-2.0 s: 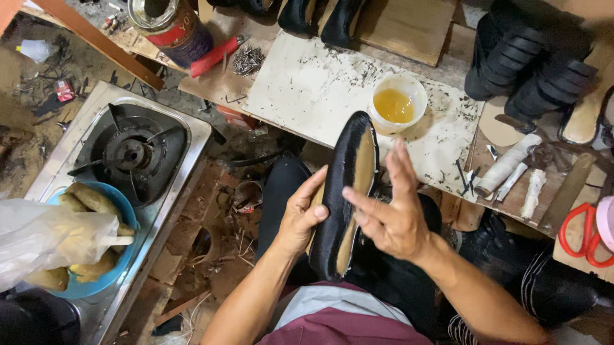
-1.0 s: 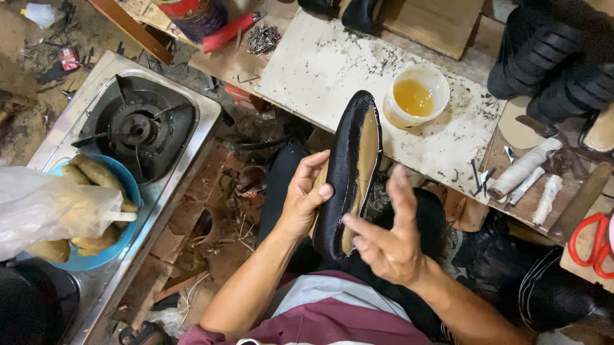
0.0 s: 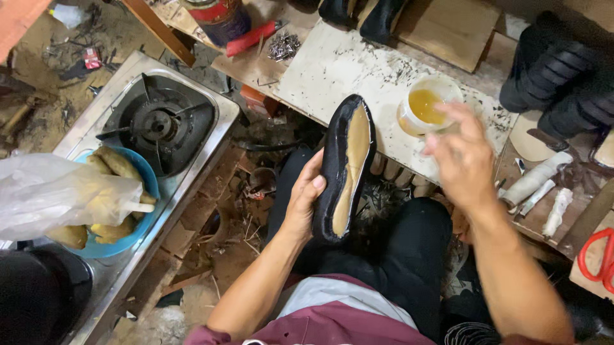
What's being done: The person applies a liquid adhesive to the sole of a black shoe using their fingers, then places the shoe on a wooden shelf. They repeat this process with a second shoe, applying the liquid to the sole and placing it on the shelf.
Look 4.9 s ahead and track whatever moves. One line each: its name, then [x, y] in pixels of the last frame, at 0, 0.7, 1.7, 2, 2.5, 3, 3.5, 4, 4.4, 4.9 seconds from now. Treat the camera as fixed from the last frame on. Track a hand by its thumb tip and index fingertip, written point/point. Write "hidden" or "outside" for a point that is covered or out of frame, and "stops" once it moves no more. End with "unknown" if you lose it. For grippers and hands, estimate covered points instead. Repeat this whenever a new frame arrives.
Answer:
black shoe on a wooden last: [345, 169] [366, 176] [376, 193] [377, 192] [375, 191] [353, 163] [325, 179] [321, 183] [323, 182] [318, 177]
left hand: [322, 179]/[331, 147] [344, 180]/[354, 153] [354, 183]/[375, 168] [357, 182]/[377, 169] [358, 187]/[373, 168] [333, 180]/[332, 143] [292, 170]/[341, 168] [285, 166]/[311, 168] [292, 165]/[324, 160] [279, 165]/[319, 154]
right hand: [426, 144]/[424, 154] [371, 241]/[360, 221] [363, 261]/[349, 244] [368, 267]/[353, 251] [364, 253]/[352, 236] [361, 260]/[391, 204] [393, 220]/[429, 161] [410, 146]/[423, 116] [404, 136]/[409, 114] [404, 139]/[408, 119]

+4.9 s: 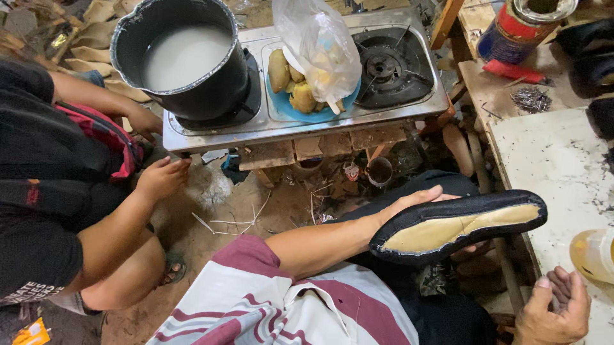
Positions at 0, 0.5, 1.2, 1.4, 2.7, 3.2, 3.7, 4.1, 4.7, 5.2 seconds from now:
black shoe on a wooden last: [457, 226] [463, 219] [452, 216] [454, 220] [517, 275] [514, 258] [515, 255] [530, 279] [530, 278] [526, 275]
left hand: [440, 188]/[474, 212] [460, 184]/[497, 209] [467, 183]/[492, 235] [468, 188]/[500, 231] [531, 243]/[541, 246] [533, 232]/[534, 224] [526, 229]/[538, 222] [542, 255]/[557, 248] [541, 256]/[558, 250] [539, 253]/[553, 247]
right hand: [548, 275]/[574, 265] [552, 278]/[572, 271] [549, 288]/[583, 284] [543, 293]/[574, 287] [569, 316]/[593, 309] outside outside outside outside outside

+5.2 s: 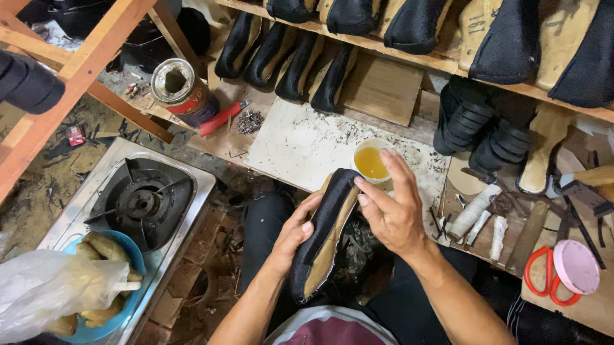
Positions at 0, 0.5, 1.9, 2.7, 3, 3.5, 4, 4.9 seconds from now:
black shoe on a wooden last: [324, 235] [314, 230] [329, 226] [310, 219] [319, 216] [332, 216] stops
left hand: [308, 226]/[323, 197] [295, 221]/[313, 190] [313, 219]/[326, 191] [286, 215]/[305, 181] [296, 214]/[306, 182] [312, 218]/[322, 183] [314, 215]/[323, 184] [316, 216]/[326, 185]
right hand: [364, 196]/[360, 181] [374, 178]/[381, 176] [348, 215]/[339, 202] [362, 180]/[374, 171] [365, 205]/[360, 197] [338, 234]/[331, 217] [341, 235]/[332, 222] [336, 242]/[326, 229]

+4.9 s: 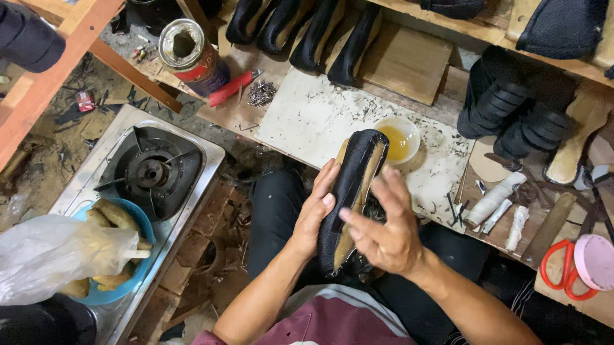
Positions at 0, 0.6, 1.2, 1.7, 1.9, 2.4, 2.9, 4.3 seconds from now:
black shoe on a wooden last: [349, 201] [333, 206] [347, 215] [349, 201] [349, 200] [329, 197] [340, 190] [329, 194]
left hand: [329, 199]/[340, 167] [305, 206]/[324, 170] [319, 215]/[338, 179] [325, 199]/[339, 168] [324, 196]/[338, 167] [302, 192]/[320, 161] [316, 184]/[333, 154] [301, 184]/[321, 162]
right hand: [349, 227]/[339, 214] [380, 164]/[388, 146] [381, 197]/[364, 172] [351, 235]/[337, 218] [345, 234]/[334, 222] [387, 163]/[397, 159] [342, 229]/[333, 205] [371, 162]/[386, 146]

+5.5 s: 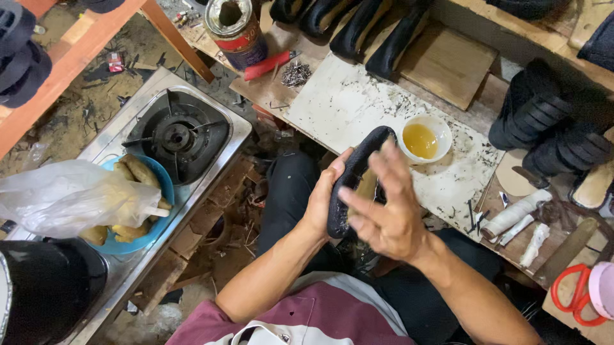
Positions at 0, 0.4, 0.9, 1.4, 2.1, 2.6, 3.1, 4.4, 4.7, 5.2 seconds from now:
black shoe on a wooden last: [357, 180] [356, 183] [357, 188] [355, 186] [358, 197] [361, 204] [367, 201] [340, 168] [322, 176] [326, 195]
left hand: [336, 164]/[357, 148] [331, 165]/[355, 151] [335, 163]/[362, 162] [336, 168]/[354, 146] [344, 173]/[360, 154] [343, 180]/[369, 163] [343, 208]/[360, 166] [302, 181]/[338, 171] [293, 171]/[317, 159] [300, 189]/[328, 159]
right hand: [355, 218]/[342, 198] [344, 240]/[334, 223] [339, 240]/[330, 229] [346, 258]/[337, 246] [344, 256]/[338, 243] [346, 276]/[338, 264] [356, 261]/[349, 243] [386, 208]/[420, 157] [362, 239]/[375, 192] [396, 163]/[414, 148]

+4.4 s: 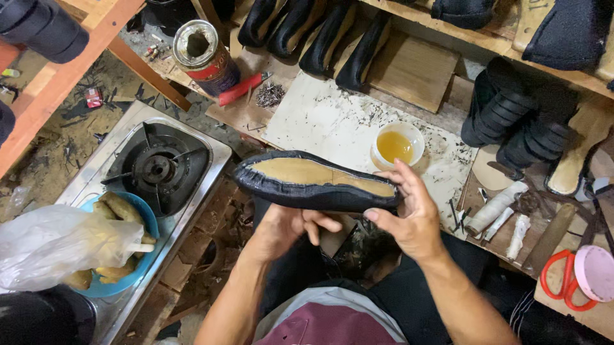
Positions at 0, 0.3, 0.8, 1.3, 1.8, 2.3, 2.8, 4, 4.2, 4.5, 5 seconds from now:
black shoe on a wooden last: [319, 182] [304, 191] [308, 210] [330, 220] [337, 219] [332, 205] [326, 194] [356, 160] [350, 39] outside outside
left hand: [281, 200]/[318, 185] [273, 190]/[298, 174] [280, 208]/[307, 174] [311, 222]/[338, 175] [319, 205]/[347, 178] [305, 179]/[334, 170] [302, 165]/[331, 168] [289, 186]/[316, 173] [271, 117]/[304, 99] outside outside
right hand: [368, 216]/[395, 162] [348, 251]/[356, 202] [376, 170]/[392, 153] [394, 193]/[376, 178] [388, 192]/[367, 176] [361, 202]/[352, 182] [340, 253]/[333, 231] [452, 174]/[478, 136] [426, 178]/[450, 151] [424, 179]/[438, 157] [419, 178]/[424, 163]

